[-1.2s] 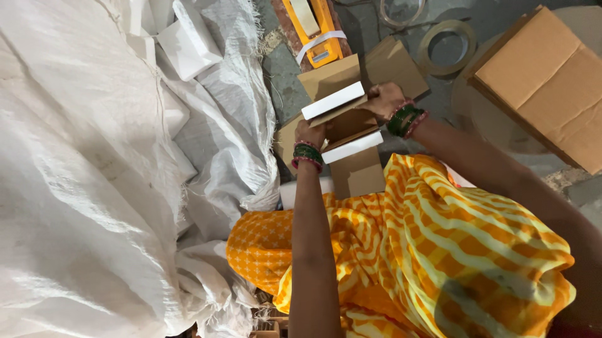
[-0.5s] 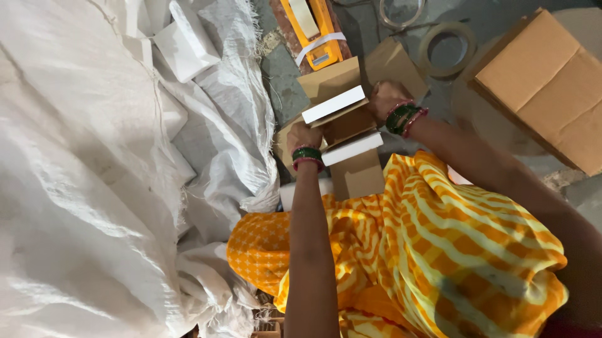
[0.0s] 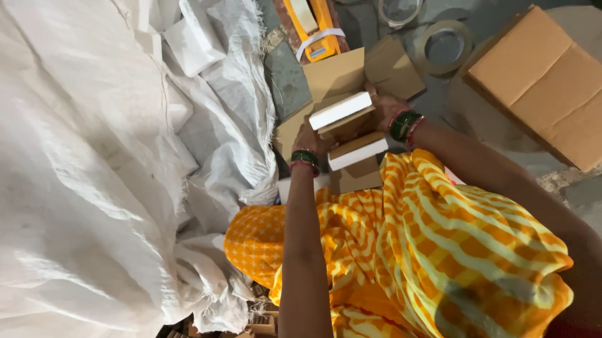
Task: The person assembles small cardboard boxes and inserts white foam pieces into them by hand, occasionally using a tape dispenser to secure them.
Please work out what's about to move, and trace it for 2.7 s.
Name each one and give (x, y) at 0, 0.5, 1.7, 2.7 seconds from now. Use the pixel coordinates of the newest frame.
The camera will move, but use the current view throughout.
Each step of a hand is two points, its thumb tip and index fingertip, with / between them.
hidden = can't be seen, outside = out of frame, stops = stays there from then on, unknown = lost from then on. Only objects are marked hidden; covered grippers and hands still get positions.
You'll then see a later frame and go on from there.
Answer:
small open cardboard box: (346, 131) (338, 120) (344, 112) (338, 115)
white foam slab: (340, 111) (325, 97) (336, 86) (327, 94)
white foam slab: (357, 154) (345, 140) (350, 134) (344, 136)
left hand: (336, 141)/(314, 119) (315, 127)/(308, 126) (348, 152)/(317, 124) (346, 143)/(327, 133)
right hand: (376, 120)/(371, 84) (357, 110)/(366, 111) (367, 113)/(370, 114) (346, 138)/(343, 71)

